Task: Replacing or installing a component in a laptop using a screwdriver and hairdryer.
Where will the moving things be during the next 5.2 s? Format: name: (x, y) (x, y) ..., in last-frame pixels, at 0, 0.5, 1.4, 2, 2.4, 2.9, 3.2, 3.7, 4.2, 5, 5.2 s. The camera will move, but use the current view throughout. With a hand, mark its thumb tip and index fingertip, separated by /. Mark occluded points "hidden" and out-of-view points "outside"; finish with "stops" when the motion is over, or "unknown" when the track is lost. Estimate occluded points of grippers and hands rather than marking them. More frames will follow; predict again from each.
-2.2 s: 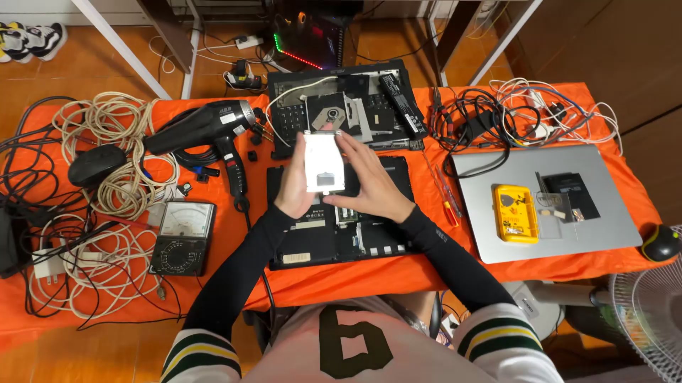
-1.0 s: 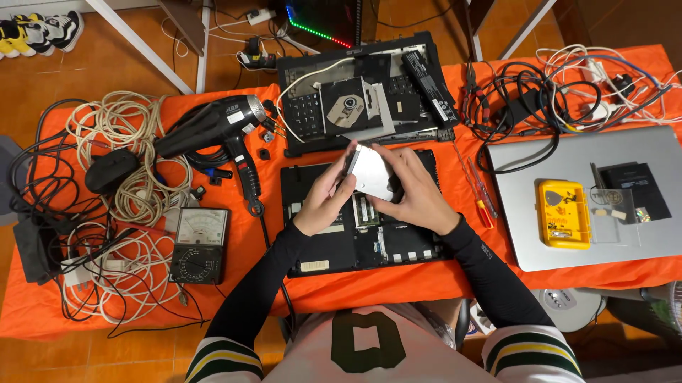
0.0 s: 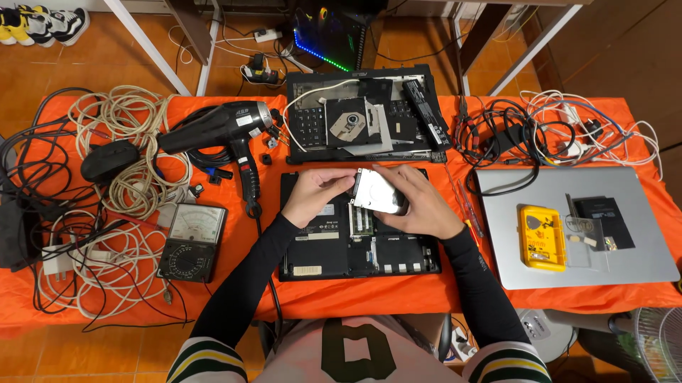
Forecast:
silver hard drive in metal caddy: (378, 191) (390, 187) (398, 189) (398, 193) (404, 194) (415, 221) (414, 245) (407, 253) (405, 256) (399, 256) (387, 253)
black Samsung laptop with open bottom bays: (358, 227) (358, 227) (358, 227) (358, 227) (358, 227) (358, 227) (358, 227) (358, 227) (358, 227) (355, 226) (344, 225)
left hand: (350, 182)/(357, 171) (355, 196)/(353, 188) (360, 201)/(359, 194) (362, 206)/(363, 176) (360, 208)/(351, 163) (370, 262)/(355, 215) (371, 278)/(367, 239) (371, 281)/(376, 244) (372, 281)/(377, 253) (366, 283)/(371, 261) (355, 280)/(359, 259)
right hand: (380, 215)/(375, 166) (389, 213)/(387, 162) (397, 214)/(393, 166) (399, 217)/(394, 169) (404, 219)/(407, 173) (411, 244)/(421, 199) (411, 268)/(416, 226) (406, 277)/(407, 235) (403, 281)/(401, 241) (398, 283)/(392, 246) (388, 280)/(381, 243)

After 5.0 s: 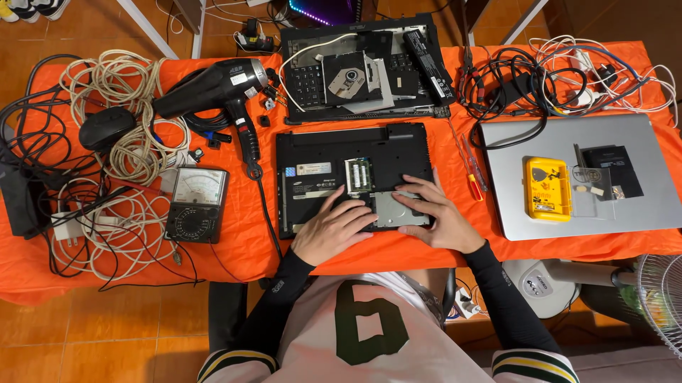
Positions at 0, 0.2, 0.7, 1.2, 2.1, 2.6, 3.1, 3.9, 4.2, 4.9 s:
silver hard drive in metal caddy: (400, 209) (388, 206) (381, 204) (380, 204) (378, 197) (381, 198) (380, 197) (379, 207) (377, 206) (374, 204)
black Samsung laptop with open bottom bays: (356, 179) (345, 178) (340, 175) stops
left hand: (368, 236)/(373, 215) (357, 233)/(361, 213) (353, 229)/(354, 212) (353, 230)/(353, 213) outside unknown
right hand: (399, 234)/(393, 198) (389, 231)/(382, 196) (381, 228)/(375, 193) (381, 226)/(376, 194) (375, 220)/(371, 192) (378, 222)/(373, 193) (378, 221)/(373, 192) (380, 230)/(376, 199) (383, 224)/(382, 193) (403, 221)/(404, 177)

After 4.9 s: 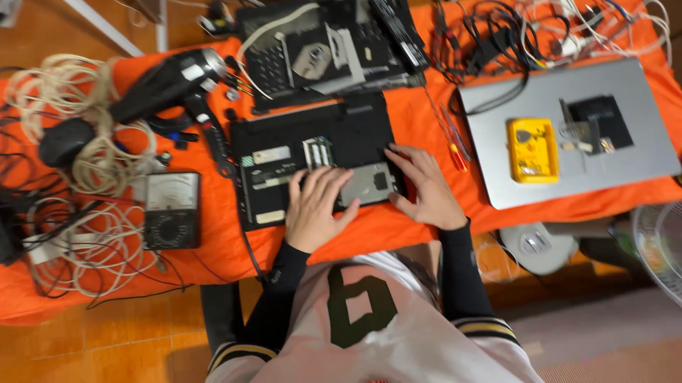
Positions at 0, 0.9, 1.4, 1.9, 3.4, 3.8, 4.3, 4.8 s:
right hand: (393, 199)/(389, 152) (404, 176)/(403, 162) (397, 189)/(396, 178) (391, 186)/(395, 178) (384, 192)/(393, 182) (386, 190)/(389, 181) stops

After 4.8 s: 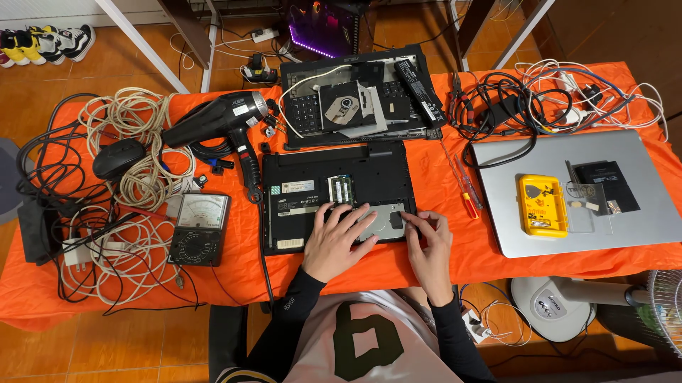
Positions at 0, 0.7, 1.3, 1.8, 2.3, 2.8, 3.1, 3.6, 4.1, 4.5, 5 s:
left hand: (374, 240)/(372, 213) (375, 240)/(373, 214) (376, 241)/(373, 214) (377, 242)/(374, 216) (369, 236)/(372, 220) (364, 233)/(368, 221) (364, 235)/(368, 218) (371, 242)/(361, 205) (354, 233)/(336, 211) (353, 234)/(344, 209) (374, 247)/(361, 212)
right hand: (409, 228)/(405, 216) (409, 230)/(403, 215) (409, 230)/(404, 215) (409, 232)/(404, 216) (409, 233)/(404, 214) (411, 232)/(406, 213) (410, 234)/(405, 213) (403, 237)/(414, 210) (422, 232)/(415, 219) (417, 233)/(417, 217) (466, 223)/(476, 212)

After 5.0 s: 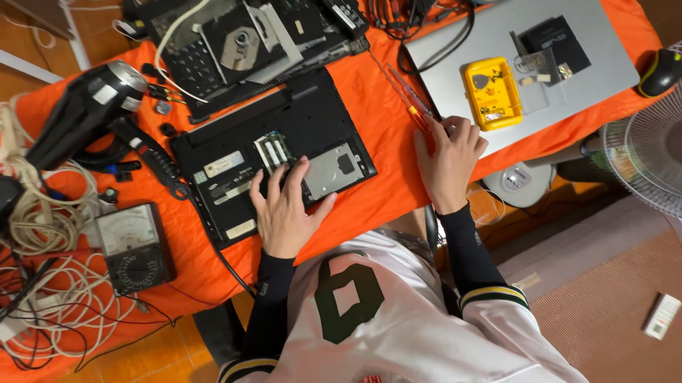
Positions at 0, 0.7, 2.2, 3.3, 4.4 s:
screwdriver with yellow and red handle: (413, 112) (468, 132) (591, 85) (584, 88) (582, 86)
left hand: (330, 193)/(302, 162) (331, 205)/(313, 175) (321, 197)/(304, 171) (309, 220)/(282, 193) (318, 208)/(288, 185)
right hand: (420, 133)/(428, 117) (491, 130)/(492, 127) (654, 86)/(621, 91) (638, 93)/(612, 94) (635, 89)/(618, 88)

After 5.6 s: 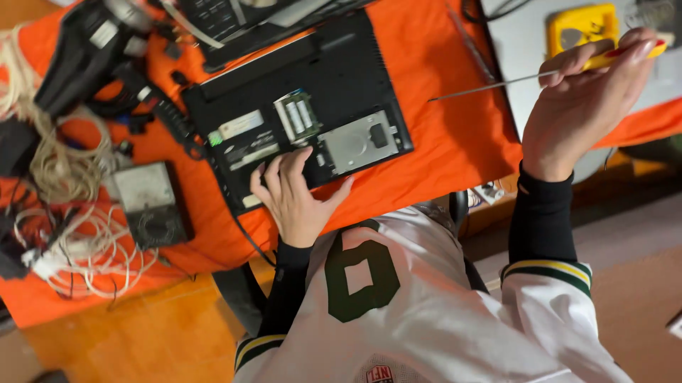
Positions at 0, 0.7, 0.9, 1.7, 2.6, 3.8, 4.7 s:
screwdriver with yellow and red handle: (559, 71) (375, 48) (374, 55) (373, 70) (372, 74) (366, 93) (263, 129)
left hand: (345, 172)/(303, 146) (344, 180)/(335, 163) (344, 178)/(335, 163) (345, 175)/(337, 159) (345, 173)/(337, 158) (346, 174)/(339, 157) (398, 288)/(386, 280)
right hand: (641, 56)/(610, 47) outside/(395, 9) (409, 2)/(394, 6) (397, 35)/(388, 34) (392, 41)/(388, 48) (377, 82)/(377, 71) (267, 145)/(234, 125)

